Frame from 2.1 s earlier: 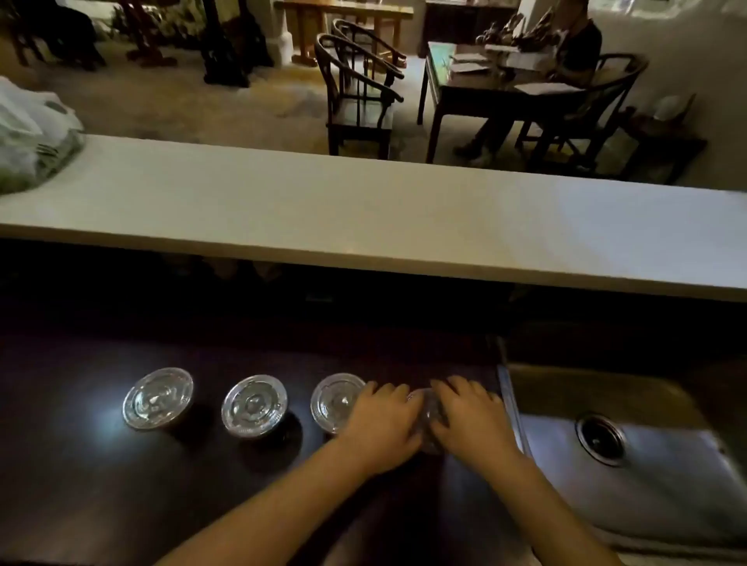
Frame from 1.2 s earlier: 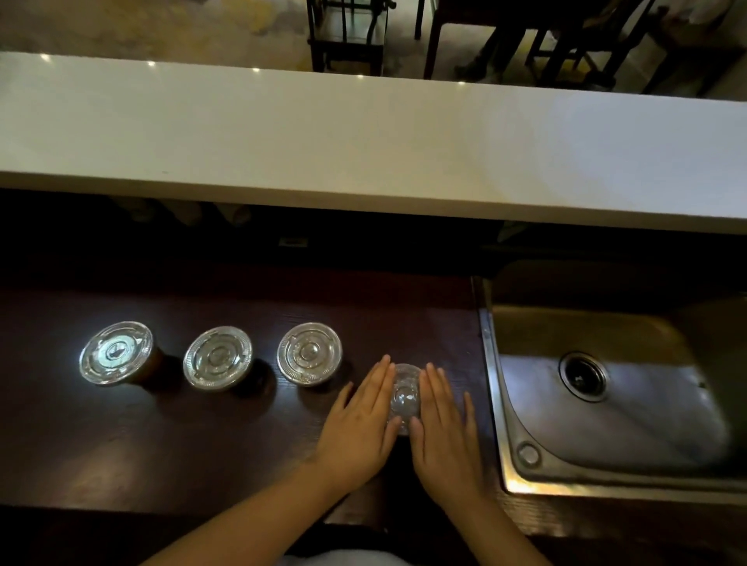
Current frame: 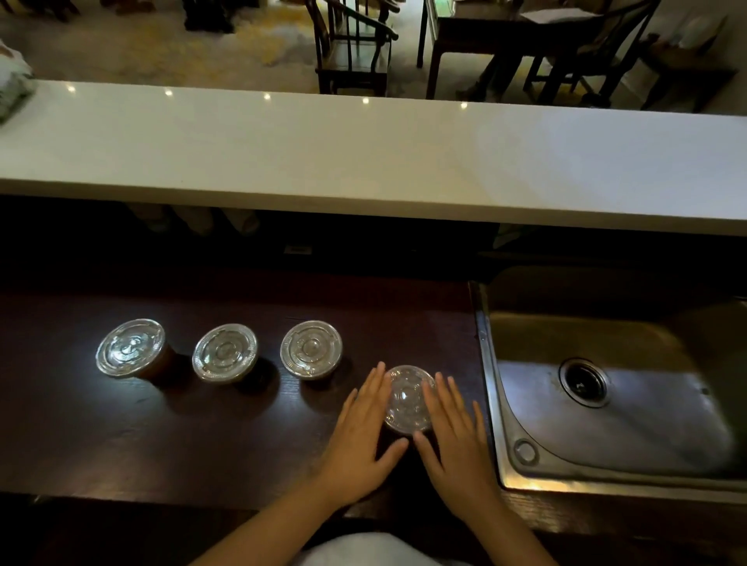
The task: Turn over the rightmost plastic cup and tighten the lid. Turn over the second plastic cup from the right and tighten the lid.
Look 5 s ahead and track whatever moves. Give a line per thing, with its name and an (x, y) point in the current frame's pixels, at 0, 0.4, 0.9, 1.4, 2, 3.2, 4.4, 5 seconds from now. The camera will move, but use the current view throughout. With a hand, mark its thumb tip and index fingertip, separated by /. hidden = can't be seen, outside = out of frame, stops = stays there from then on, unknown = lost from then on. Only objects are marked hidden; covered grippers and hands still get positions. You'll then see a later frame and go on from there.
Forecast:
lidded plastic cup of yellowish drink: (407, 399) (405, 394) (417, 364) (408, 363) (409, 363) (414, 356) stops
lidded plastic cup of light brown drink: (312, 351) (312, 351) (312, 351) (312, 351) (312, 351) (312, 351) (313, 406) (310, 417)
left hand: (411, 435)/(390, 370) (415, 425)/(402, 389) (402, 390)/(376, 347) (403, 416)/(409, 352) (403, 421)/(401, 355) (362, 372)/(375, 365) (302, 432)/(300, 386) (285, 422)/(286, 373)
right hand: (414, 424)/(423, 377) (427, 416)/(422, 406) (449, 373)/(452, 363) (418, 384)/(408, 375) (424, 380)/(419, 371) (419, 374)/(412, 348) (320, 425)/(328, 377) (338, 423)/(343, 398)

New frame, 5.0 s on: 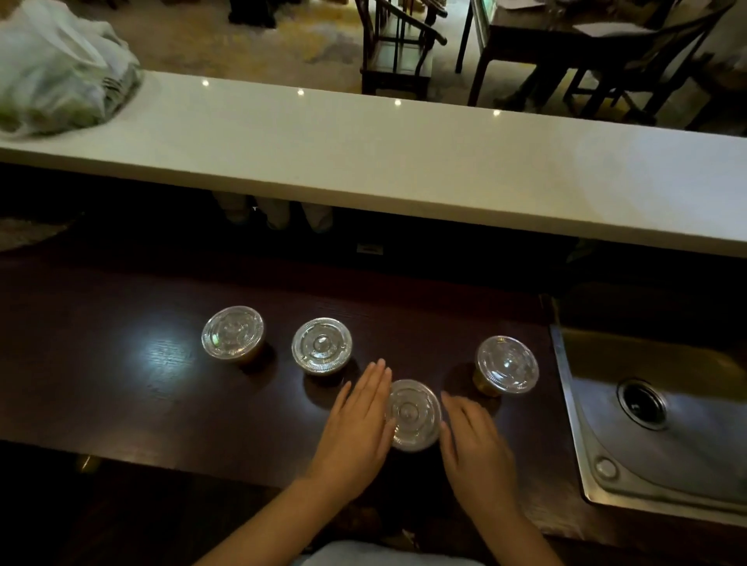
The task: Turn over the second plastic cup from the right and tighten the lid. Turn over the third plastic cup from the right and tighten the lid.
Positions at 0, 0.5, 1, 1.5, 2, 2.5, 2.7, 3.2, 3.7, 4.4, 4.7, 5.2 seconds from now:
lidded plastic cup of light brown drink: (411, 415) (411, 414) (414, 407) (411, 391) (417, 354) (417, 354) (421, 356) (426, 349) (432, 352) (435, 354) stops
left hand: (391, 417)/(387, 371) (406, 439)/(399, 391) (410, 432)/(406, 378) (374, 407)/(361, 384) (375, 366)/(393, 350) (419, 379)/(421, 344) (429, 394)/(431, 357) (404, 373)/(404, 336) (384, 357)/(413, 363) (386, 360)/(417, 365) (346, 354)/(348, 327) (322, 374)/(316, 336)
right hand: (445, 424)/(442, 400) (427, 425)/(424, 388) (427, 444)/(423, 405) (427, 400)/(425, 396) (448, 362)/(448, 356) (433, 375)/(410, 374) (428, 381)/(405, 372) (449, 369)/(451, 361) (447, 371)/(442, 364) (446, 393)/(440, 370) (387, 370)/(386, 336) (345, 397)/(338, 358)

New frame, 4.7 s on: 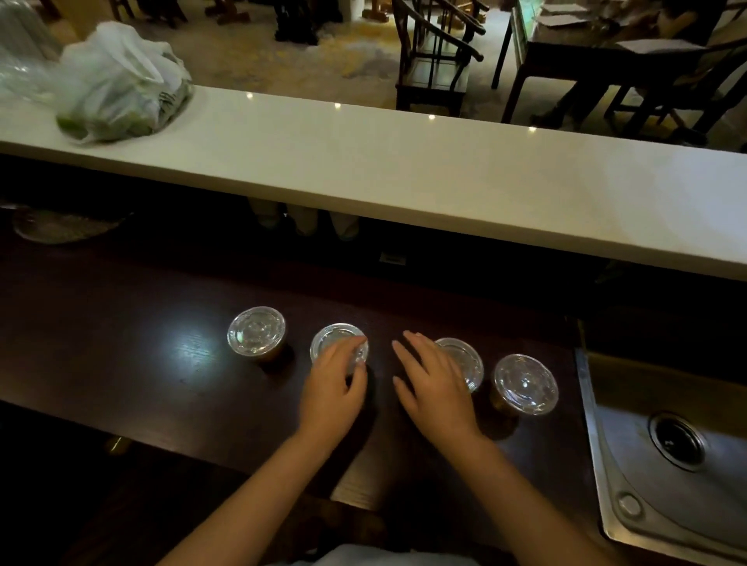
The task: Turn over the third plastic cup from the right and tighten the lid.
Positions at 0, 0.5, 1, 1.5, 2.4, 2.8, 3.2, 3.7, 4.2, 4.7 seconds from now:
lidded plastic cup of dark drink: (338, 349) (343, 361) (343, 384) (342, 391) (338, 395) (340, 394) (338, 378) (333, 348) (325, 362) (322, 361)
left hand: (358, 359)/(362, 333) (335, 377)/(332, 340) (329, 407)/(323, 359) (317, 391)/(323, 346) (339, 424)/(319, 371) (341, 424)/(331, 392) (325, 402)/(314, 374) (301, 375)/(310, 327) (311, 399)/(323, 344) (291, 393)/(308, 340)
right hand: (398, 379)/(400, 345) (356, 403)/(352, 363) (349, 402)/(358, 358) (343, 413)/(361, 388) (344, 419)/(347, 369) (351, 415)/(344, 410) (345, 374)/(345, 367) (352, 361)/(348, 356) (336, 383)/(329, 377) (339, 379)/(334, 372)

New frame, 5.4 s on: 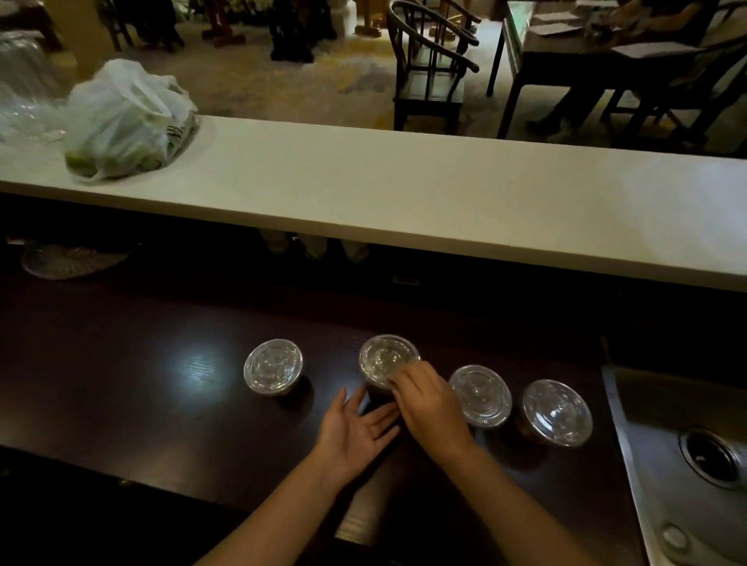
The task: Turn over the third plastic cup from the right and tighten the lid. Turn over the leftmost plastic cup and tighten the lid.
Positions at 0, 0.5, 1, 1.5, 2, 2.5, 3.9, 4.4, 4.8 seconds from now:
lidded plastic cup of reddish-orange drink: (274, 368) (274, 368) (274, 368) (275, 365) (282, 366) (273, 373) (269, 344) (266, 323) (272, 337)
left hand: (351, 385)/(376, 381) (353, 388)/(386, 386) (337, 391)/(360, 393) (268, 375)/(259, 336) (268, 375)/(274, 338) (261, 386)/(264, 350) (248, 362)/(237, 337) (242, 347)/(250, 298) (253, 351)/(277, 310)
right hand: (398, 384)/(394, 382) (399, 415)/(394, 396) (373, 389)/(373, 381) (270, 372)/(296, 341) (278, 383)/(303, 358) (279, 385)/(288, 349) (278, 343)/(281, 336) (288, 340)/(282, 333) (283, 363)/(277, 358)

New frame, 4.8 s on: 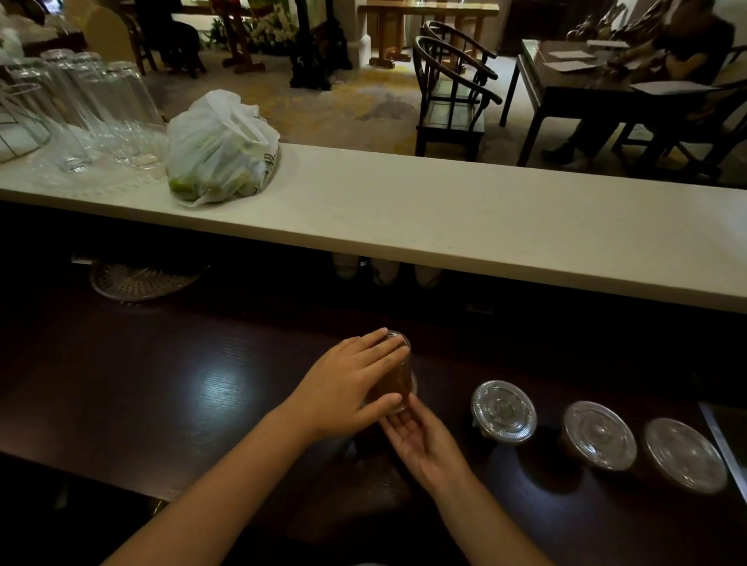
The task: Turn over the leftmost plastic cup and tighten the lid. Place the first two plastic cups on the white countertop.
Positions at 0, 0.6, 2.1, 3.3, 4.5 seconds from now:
lidded plastic cup of dark drink: (503, 412) (503, 412) (497, 409) (510, 192) (491, 176)
lidded plastic cup of reddish-orange drink: (393, 370) (404, 358) (425, 399) (455, 211) (434, 170)
left hand: (402, 387)/(406, 342) (388, 400)/(384, 345) (434, 435)/(430, 375) (460, 208)/(458, 177) (436, 189)/(431, 142)
right hand: (400, 396)/(389, 391) (429, 371)/(427, 367) (484, 450)/(497, 393) (498, 202)/(520, 164) (478, 184)/(498, 148)

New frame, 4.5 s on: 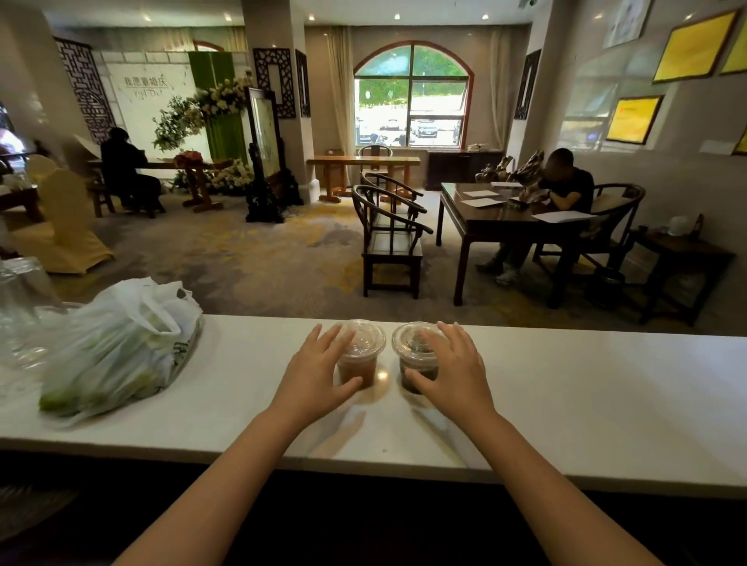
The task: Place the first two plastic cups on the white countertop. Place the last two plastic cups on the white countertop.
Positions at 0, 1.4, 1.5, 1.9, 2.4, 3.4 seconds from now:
lidded plastic cup of yellowish drink: outside outside outside outside outside (569, 371)
lidded plastic cup of light brown drink: outside outside outside outside outside (503, 367)
left hand: (361, 378)/(352, 327) outside outside outside outside (522, 385)/(514, 352)
right hand: (404, 369)/(419, 328) outside outside outside outside (558, 375)/(562, 343)

